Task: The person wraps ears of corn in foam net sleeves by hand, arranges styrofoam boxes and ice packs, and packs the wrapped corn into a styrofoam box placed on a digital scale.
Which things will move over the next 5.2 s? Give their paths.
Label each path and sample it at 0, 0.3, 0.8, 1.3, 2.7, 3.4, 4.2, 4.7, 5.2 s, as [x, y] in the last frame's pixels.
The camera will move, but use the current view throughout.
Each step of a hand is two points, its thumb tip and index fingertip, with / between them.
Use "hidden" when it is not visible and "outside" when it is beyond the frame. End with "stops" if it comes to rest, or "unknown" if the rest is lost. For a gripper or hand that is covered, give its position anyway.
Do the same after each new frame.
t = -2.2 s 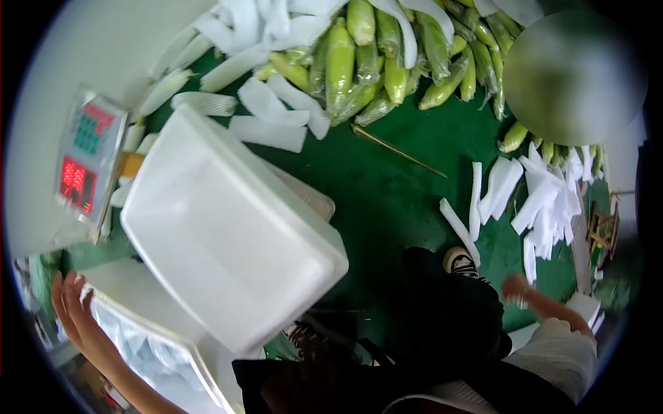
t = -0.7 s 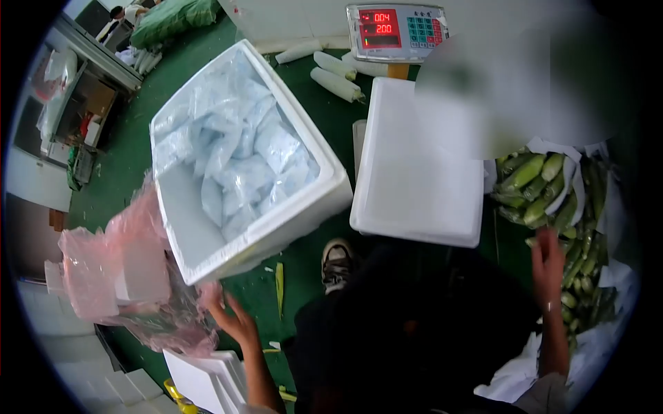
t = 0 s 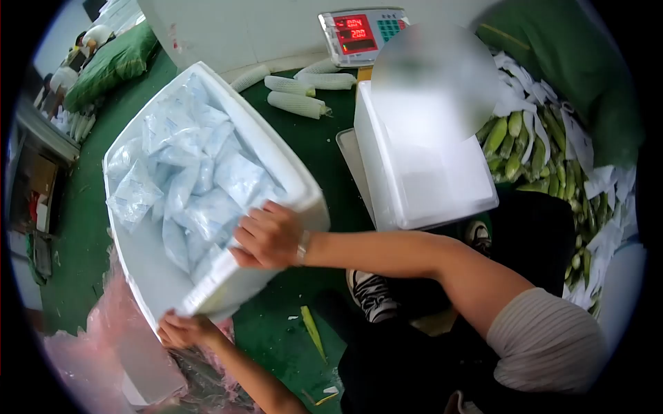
large foam box of ice packs: [207, 197] [203, 178] [252, 141] stops
small white foam box: [425, 155] [425, 155] [425, 155] [429, 153] [467, 145] stops
ear of corn: hidden hidden hidden hidden hidden hidden [507, 165] [490, 216] [532, 232]
white foam net sleeve: hidden hidden hidden hidden [467, 152] [505, 179] [505, 187] [493, 214] [533, 226]
left hand: [170, 315]/[176, 312] [170, 263]/[172, 268] [450, 217]/[436, 180] [443, 214]/[446, 190] [484, 220]/[481, 216] [503, 164]/[501, 163] [499, 180]/[495, 186] [482, 202]/[480, 204] [513, 242]/[516, 221]
right hand: [241, 245]/[256, 235] [276, 188]/[276, 163] [534, 284]/[541, 278] [519, 246]/[527, 236] [456, 142]/[458, 128] [516, 170]/[515, 170] [516, 180]/[516, 183] [494, 206]/[490, 214] [492, 244]/[491, 240]

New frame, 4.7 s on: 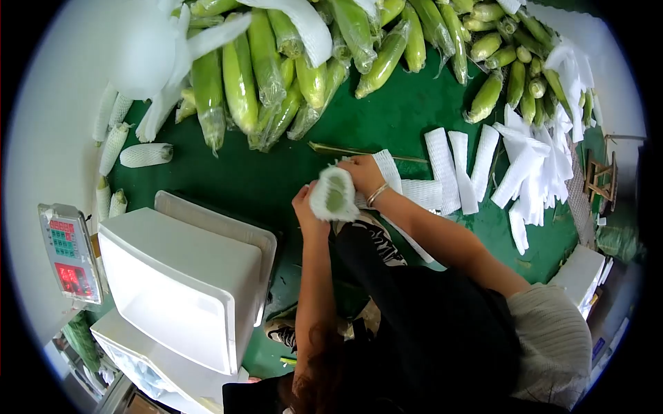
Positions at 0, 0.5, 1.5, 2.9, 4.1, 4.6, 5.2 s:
ear of corn: [335, 194] [398, 241] [299, 249] stops
ear of corn: hidden hidden hidden [348, 170] [412, 204] hidden hidden
ear of corn: [209, 98] [209, 98] [232, 187] [296, 179] stops
white foam net sleeve: [335, 196] [390, 244] [299, 252] stops
white foam net sleeve: hidden hidden hidden [402, 155] [412, 205] hidden hidden
white foam net sleeve: hidden hidden hidden [227, 178] [226, 177] [302, 218] [355, 172]
left hand: [310, 182]/[313, 180] [371, 270]/[360, 227] [189, 162]/[164, 169] [369, 183]/[367, 182] [251, 169]/[216, 160] [247, 228]/[243, 208] [303, 182]/[306, 180]
right hand: [335, 163]/[341, 172] [363, 232]/[363, 216] [258, 179]/[248, 171] [399, 166]/[389, 160] [404, 198]/[390, 184] [322, 155]/[323, 135] [313, 170]/[316, 168]

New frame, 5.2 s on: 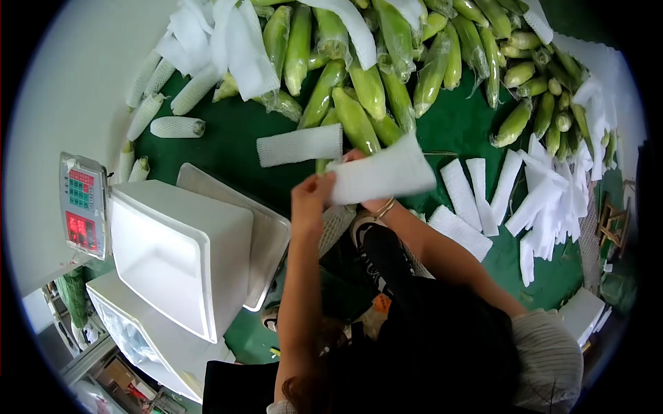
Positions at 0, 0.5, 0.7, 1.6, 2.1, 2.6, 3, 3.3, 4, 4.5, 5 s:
ear of corn: [324, 164] [335, 168] [326, 188] [396, 219] [369, 214] [425, 185] stops
ear of corn: [355, 122] [355, 122] [355, 122] [355, 122] [355, 122] [355, 122] [355, 122] [358, 167] [361, 168] [392, 145] [392, 145]
white foam net sleeve: [381, 174] [314, 226] [286, 194] [408, 216] [376, 211] [412, 189] stops
white foam net sleeve: [299, 146] [299, 146] [299, 146] [299, 146] [277, 168] [404, 154] [357, 195] [326, 187] [353, 169] [345, 146] [345, 146]
white foam net sleeve: [460, 194] [460, 194] [460, 194] [460, 194] [460, 194] [460, 194] [460, 194] [460, 194] [476, 179] [426, 192] [412, 154]
left hand: [330, 176]/[332, 175] [334, 203]/[324, 187] [299, 176]/[316, 167] [395, 229]/[378, 186] [367, 228]/[360, 208] [366, 155]/[357, 146] [352, 162]/[367, 160] [320, 155]/[343, 143] [360, 178]/[335, 159] [402, 137]/[401, 121] [388, 143]/[387, 156]
right hand: [341, 167]/[344, 165] [342, 195]/[357, 189] [319, 151]/[327, 160] [401, 189]/[392, 174] [275, 149]/[264, 130] [387, 150]/[386, 153] [385, 182]/[395, 182] [362, 139]/[363, 145] [455, 185]/[457, 161] [410, 131]/[414, 135] [404, 157]/[413, 150]

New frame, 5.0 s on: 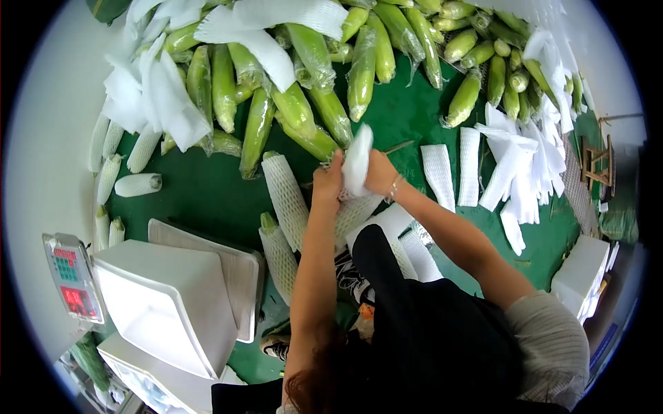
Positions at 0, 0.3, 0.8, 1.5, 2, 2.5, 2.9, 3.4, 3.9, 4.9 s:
ear of corn: [314, 142] [320, 164] [337, 181] [367, 157] [367, 157] [367, 157] [367, 157] [367, 157] [361, 162] [129, 333]
ear of corn: [294, 109] [294, 109] [294, 109] [294, 109] [294, 109] [294, 109] [294, 109] [293, 138] [284, 156] [146, 359]
white foam net sleeve: [357, 160] [315, 206] [346, 220] [370, 155] [370, 155] [370, 155] [370, 155] [370, 155] [364, 160] [127, 334]
white foam net sleeve: [385, 224] [385, 224] [385, 224] [385, 224] [337, 216] [332, 138] [284, 152] [293, 140] [284, 158] [143, 357]
left hand: [332, 155]/[336, 167] [305, 182]/[316, 170] [303, 162]/[309, 173] [316, 176]/[308, 172] [293, 167]/[294, 149] [291, 143]/[287, 128] [301, 144]/[295, 140] [281, 151]/[280, 152] [296, 156]/[285, 151] [135, 357]/[135, 340]
right hand: [347, 167]/[356, 157] [318, 147]/[322, 153] [336, 159]/[335, 166] [387, 201]/[386, 187] [336, 171]/[334, 145] [286, 132]/[292, 121] [309, 147]/[325, 149] [311, 134]/[318, 142] [378, 164]/[360, 148] [132, 357]/[137, 341]

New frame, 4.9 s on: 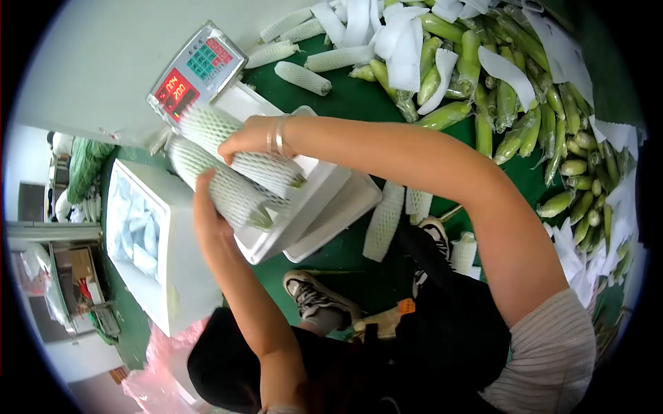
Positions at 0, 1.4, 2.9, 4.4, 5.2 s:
ear of corn: [383, 220] [407, 171] [230, 198] stops
ear of corn: [418, 203] [446, 182] [289, 176] stops
ear of corn: [240, 147] [294, 169] stops
ear of corn: [220, 184] [259, 183] stops
white foam net sleeve: [383, 223] [408, 171] [230, 200] stops
white foam net sleeve: [418, 201] [446, 186] [292, 179] stops
white foam net sleeve: [238, 145] [295, 170] stops
white foam net sleeve: [215, 181] [258, 182] stops
ear of corn in foam net: [340, 59] [340, 59] [304, 79] [311, 38] [292, 229]
left hand: [213, 171]/[221, 163] [421, 185]/[409, 179] [202, 248]/[196, 222] [295, 232]/[300, 193] [281, 173]/[280, 153]
right hand: [229, 162]/[241, 160] [451, 190]/[449, 184] [309, 85]/[318, 79] [316, 50]/[317, 28] [294, 241]/[306, 216]

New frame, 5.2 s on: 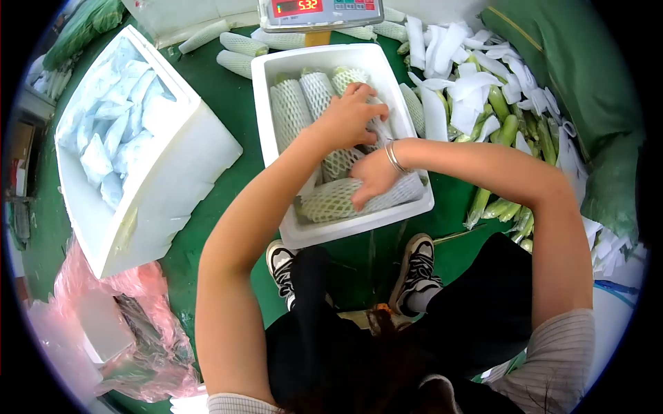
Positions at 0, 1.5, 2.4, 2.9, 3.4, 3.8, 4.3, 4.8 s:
small white foam box: [340, 143] [340, 143] [329, 144] [548, 340] hidden outside hidden hidden
ear of corn: [357, 98] [357, 98] [376, 113] [550, 390] hidden hidden hidden hidden
ear of corn: [326, 119] [326, 119] [324, 110] [575, 362] hidden hidden hidden hidden
white foam net sleeve: [357, 101] [357, 101] [378, 113] [548, 394] hidden hidden hidden hidden
white foam net sleeve: [326, 119] [326, 119] [324, 110] [575, 362] hidden hidden hidden hidden
blue and white ice pack: hidden [73, 163] [348, 178] [529, 406] hidden hidden hidden hidden
left hand: [367, 136]/[381, 119] [62, 179]/[55, 158] [283, 178]/[286, 169] [584, 373]/[597, 342] [565, 256]/[568, 239] [528, 242]/[526, 224] [518, 197]/[502, 160] [103, 361]/[100, 372]
right hand: [363, 210]/[371, 190] [497, 206]/[494, 198] [393, 166]/[393, 166] outside outside outside [478, 367]/[482, 361] [580, 205]/[582, 200]

